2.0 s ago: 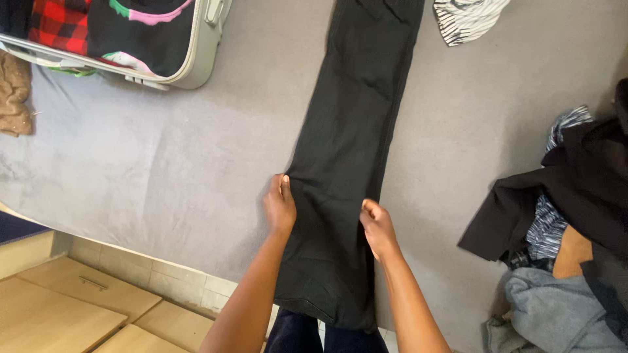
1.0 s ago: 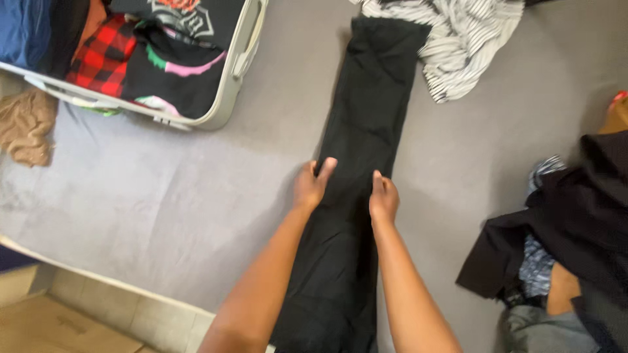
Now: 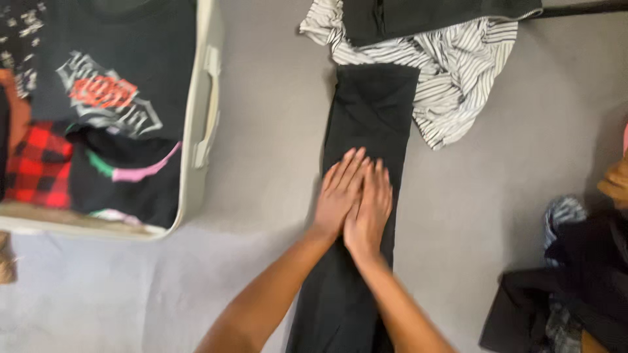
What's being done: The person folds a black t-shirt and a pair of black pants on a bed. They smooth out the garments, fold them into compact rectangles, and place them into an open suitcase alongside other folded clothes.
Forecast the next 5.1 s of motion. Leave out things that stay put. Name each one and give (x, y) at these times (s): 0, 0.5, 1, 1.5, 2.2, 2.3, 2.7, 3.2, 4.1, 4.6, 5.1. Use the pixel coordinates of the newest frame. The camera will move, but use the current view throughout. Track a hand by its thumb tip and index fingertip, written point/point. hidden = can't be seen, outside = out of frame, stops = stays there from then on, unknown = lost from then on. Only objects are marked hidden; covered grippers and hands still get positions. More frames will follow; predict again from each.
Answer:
black pants: (353, 216) (348, 170) (366, 205) (358, 205) (361, 243) (358, 300) (342, 341) (343, 325) (343, 338) outside (360, 243)
left hand: (361, 184)/(364, 153) (366, 68)/(369, 33) (389, 147)/(384, 109) (353, 166)/(324, 133) (333, 211)/(338, 183) (312, 283)/(312, 245) outside (314, 344)/(289, 322) (346, 253)/(314, 226) (312, 327)/(309, 305) (333, 158)/(318, 126)
right hand: (356, 186)/(370, 163) (361, 78)/(376, 47) (319, 313)/(318, 286) (368, 117)/(383, 89) (417, 207)/(422, 180) (414, 296)/(412, 280) outside outside (349, 240)/(371, 215) (367, 330)/(369, 314) (417, 179)/(430, 141)

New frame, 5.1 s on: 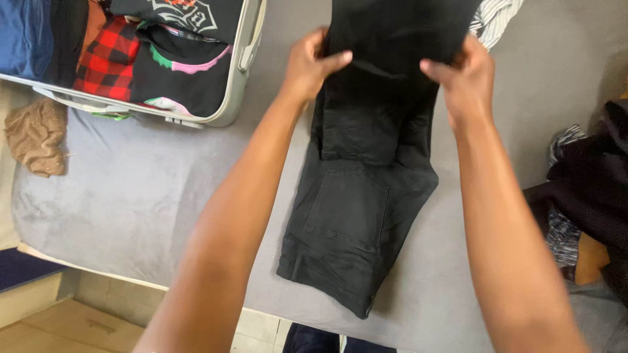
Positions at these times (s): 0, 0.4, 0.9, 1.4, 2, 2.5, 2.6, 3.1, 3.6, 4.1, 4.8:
black pants: (373, 137) (346, 231) (349, 221) (346, 216) (336, 222) (340, 277) (338, 307) outside outside outside outside
left hand: (354, 55)/(343, 33) (282, 265)/(292, 267) (339, 243)/(343, 217) (347, 178)/(335, 151) (322, 248)/(268, 224) (303, 348)/(310, 314) outside/(318, 349) outside outside outside outside
right hand: (424, 64)/(436, 29) (371, 315)/(354, 290) (342, 262)/(344, 240) (358, 154)/(373, 137) (340, 251)/(368, 222) (363, 292)/(381, 280) (352, 307)/(363, 293) outside outside (46, 310)/(90, 266) outside/(36, 53)

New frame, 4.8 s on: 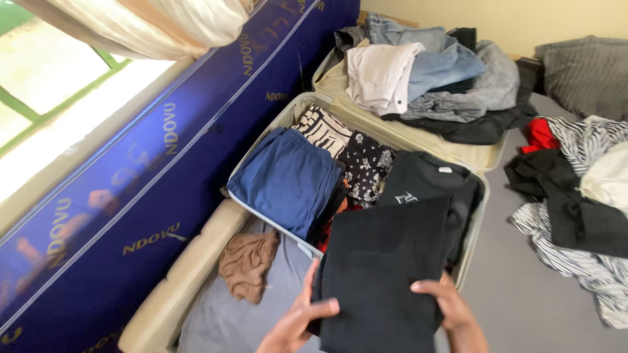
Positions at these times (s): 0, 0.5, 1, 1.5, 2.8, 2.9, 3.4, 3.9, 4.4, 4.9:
black pants: (385, 273) (375, 147) (327, 101) (337, 109) (345, 125) stops
left hand: (332, 303)/(320, 264) (345, 156)/(337, 146) (316, 121)/(291, 114) (327, 119)/(312, 102) (382, 274)/(365, 250) (416, 317)/(404, 290) outside outside outside outside
right hand: (418, 288)/(408, 264) (401, 142)/(390, 131) (354, 94)/(353, 81) (324, 112)/(322, 91) outside outside outside outside outside outside

